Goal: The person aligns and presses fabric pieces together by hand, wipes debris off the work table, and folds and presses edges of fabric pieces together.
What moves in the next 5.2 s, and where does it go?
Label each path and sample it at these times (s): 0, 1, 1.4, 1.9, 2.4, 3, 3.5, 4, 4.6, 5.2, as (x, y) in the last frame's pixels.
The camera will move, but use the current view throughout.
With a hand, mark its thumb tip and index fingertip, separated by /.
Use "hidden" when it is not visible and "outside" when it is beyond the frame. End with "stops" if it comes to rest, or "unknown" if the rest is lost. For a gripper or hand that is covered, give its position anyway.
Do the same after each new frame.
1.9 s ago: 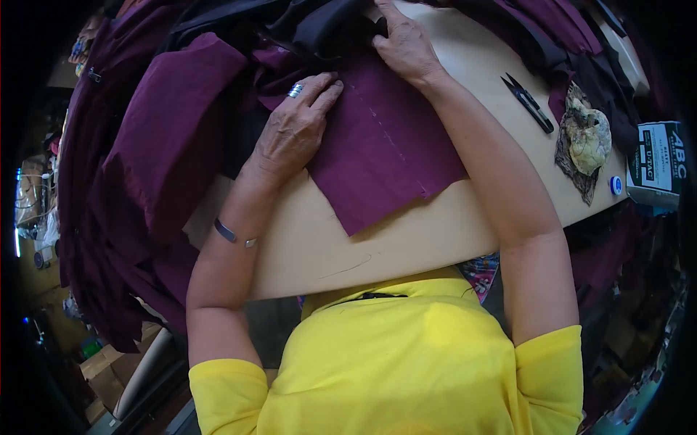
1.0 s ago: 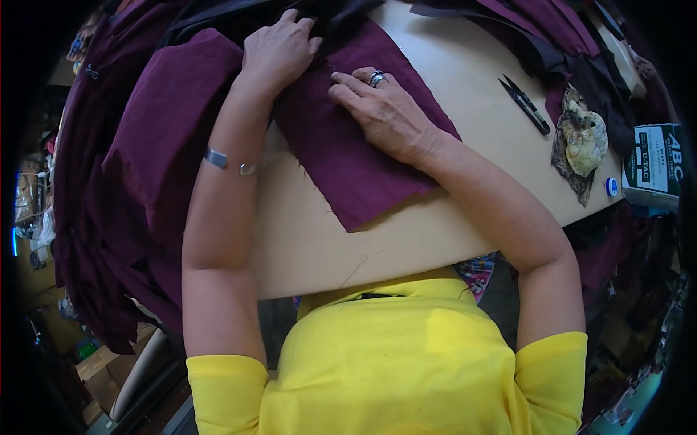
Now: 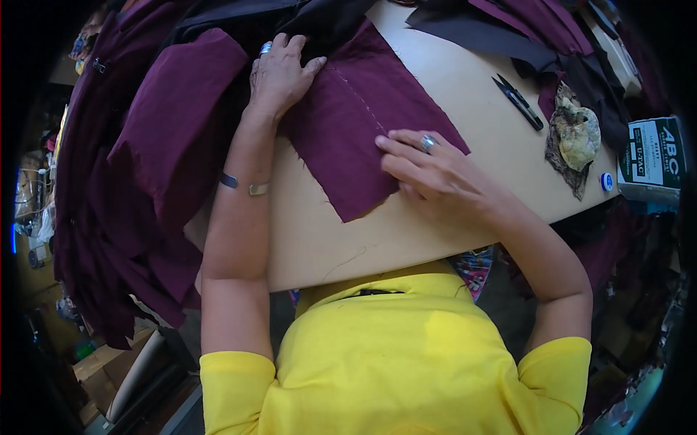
left hand: (323, 58)/(299, 37) (337, 94)/(297, 47) (321, 90)/(297, 45) (325, 91)/(293, 48) (342, 101)/(300, 49) (303, 66)/(300, 47) (300, 66)/(302, 47) (314, 65)/(308, 45) (307, 70)/(303, 47) (306, 71)/(302, 48)
right hand: (409, 179)/(385, 160) (403, 217)/(382, 198) (527, 236)/(537, 218) (510, 235)/(530, 207) (559, 240)/(566, 224) (356, 75)/(325, 58) (348, 76)/(322, 71) (375, 120)/(347, 113) (383, 145)/(352, 130) (390, 190)/(370, 164)

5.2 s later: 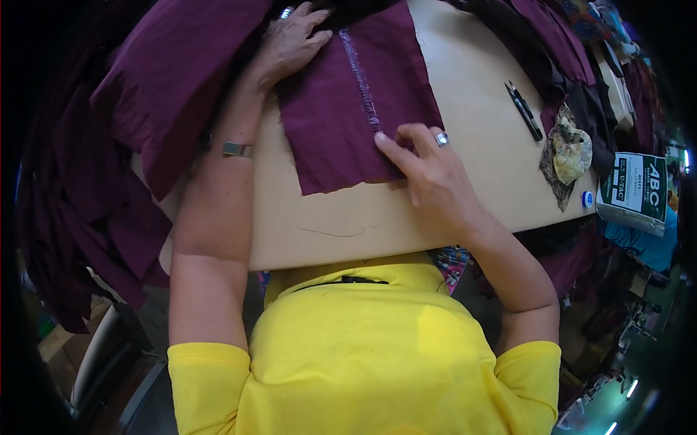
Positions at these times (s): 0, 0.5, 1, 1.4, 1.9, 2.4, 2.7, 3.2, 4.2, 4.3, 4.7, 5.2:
left hand: (324, 34)/(324, 11) (326, 29)/(323, 7) (323, 31)/(317, 6) (317, 30)/(313, 7) (312, 22)/(317, 6) (326, 36)/(324, 8) (321, 34)/(329, 9) (308, 36)/(322, 13) (311, 37)/(330, 10) (315, 37)/(334, 10) (309, 37)/(325, 11) (305, 37)/(320, 10)
right hand: (397, 172)/(382, 140) (416, 188)/(395, 170) (520, 249)/(515, 238) (490, 231)/(501, 215) (526, 250)/(532, 239) (383, 38)/(345, 26) (369, 40)/(334, 30) (387, 70)/(348, 69) (393, 86)/(358, 79) (402, 111)/(368, 101) (561, 242)/(559, 226) (497, 233)/(506, 219)

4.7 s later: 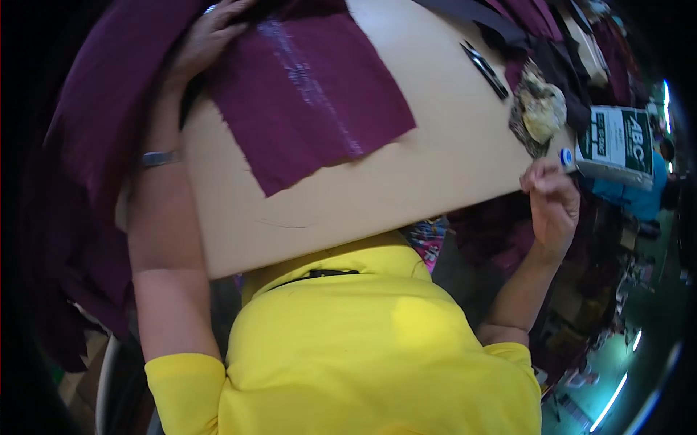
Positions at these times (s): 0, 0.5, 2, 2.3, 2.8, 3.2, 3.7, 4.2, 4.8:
left hand: (240, 30)/outside (237, 31)/(250, 0) (250, 27)/outside (244, 28)/outside (242, 30)/(259, 1) (243, 28)/outside (243, 29)/(258, 1) (251, 22)/outside (255, 27)/outside
right hand: (542, 205)/(537, 188) (474, 200)/(481, 185) (316, 57)/(285, 61) (345, 78)/(298, 77) (355, 139)/(322, 125) (376, 151)/(342, 148) (315, 46)/(282, 45) (301, 48)/(270, 47) (293, 24)/(268, 20)

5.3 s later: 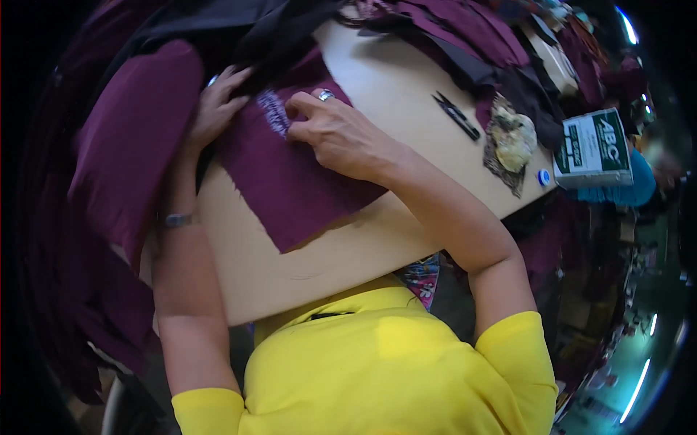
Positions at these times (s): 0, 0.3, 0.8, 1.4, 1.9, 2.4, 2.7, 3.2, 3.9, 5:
maroon and black sewn fabric piece: (264, 103) (264, 103) (264, 103) (264, 103) (231, 71) (214, 80) (233, 157) (216, 194) (213, 123) (208, 123)
left hand: (243, 98)/(249, 68) (239, 98)/(248, 69) (239, 96)/(245, 68) (239, 98)/(248, 69) (232, 51)/(209, 27) (247, 57)/(257, 39) (279, 202)/(282, 191) (274, 269)/(281, 259) unknown
right hand: (312, 127)/(298, 126) (521, 130)/(524, 106) (515, 157)/(526, 142) (518, 146)/(530, 132) (515, 155)/(525, 154) (517, 155)/(536, 146) (495, 100)/(518, 71) (187, 102)/(157, 68) (356, 223)/(314, 199) (322, 54)/(309, 17)

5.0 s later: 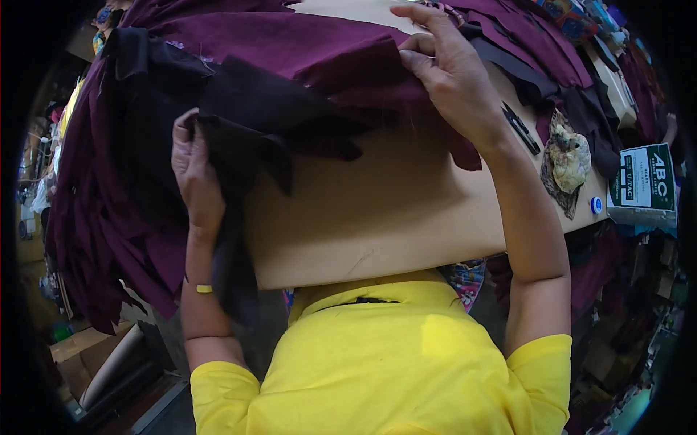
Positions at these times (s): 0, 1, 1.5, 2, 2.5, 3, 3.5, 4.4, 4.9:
maroon and black sewn fabric piece: (294, 92) (310, 111) (316, 104) (315, 92) (316, 100) (317, 77) (321, 95) (317, 109) (285, 86)
left hand: (203, 124)/(206, 109) (258, 90)/(262, 79) (352, 186)/(366, 161) (376, 177)/(384, 165) (373, 165)/(382, 156) (339, 118)/(351, 86) (347, 104)/(349, 78) (320, 157)/(328, 128) (325, 113)/(319, 78)
right hand: (401, 50)/(390, 16) (418, 85)/(416, 55) (382, 72)/(404, 29) outside (403, 72)/(412, 32) outside (415, 79)/(426, 38) (387, 69)/(387, 28) (412, 185)/(422, 134)

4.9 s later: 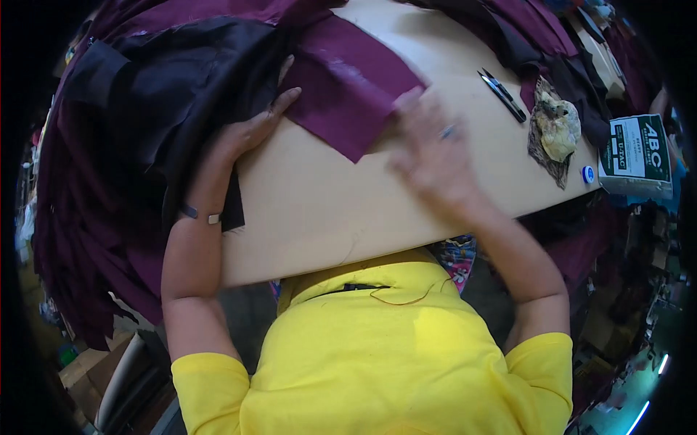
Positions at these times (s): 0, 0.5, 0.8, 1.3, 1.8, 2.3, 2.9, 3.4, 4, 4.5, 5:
maroon and black sewn fabric piece: (251, 71) (246, 56) stops
left hand: (291, 93)/(283, 58) (281, 71)/(276, 45) (292, 55)/(273, 33) (301, 53)/(271, 43) (300, 55)/(264, 44) (297, 53)/(264, 36) (296, 50)/(269, 31) (295, 53)/(272, 33) (293, 50)/(275, 30) (291, 52)/(275, 32) (288, 55)/(276, 36)
right hand: (390, 160)/(396, 105) (402, 109)/(432, 59) (395, 90)/(424, 45) (404, 81)/(431, 39) (398, 129)/(409, 71) (325, 195)/(314, 126) (376, 156)/(389, 94) (289, 259)/(270, 193) (311, 289)/(282, 257) (262, 313)/(230, 266) (413, 106)/(428, 65)

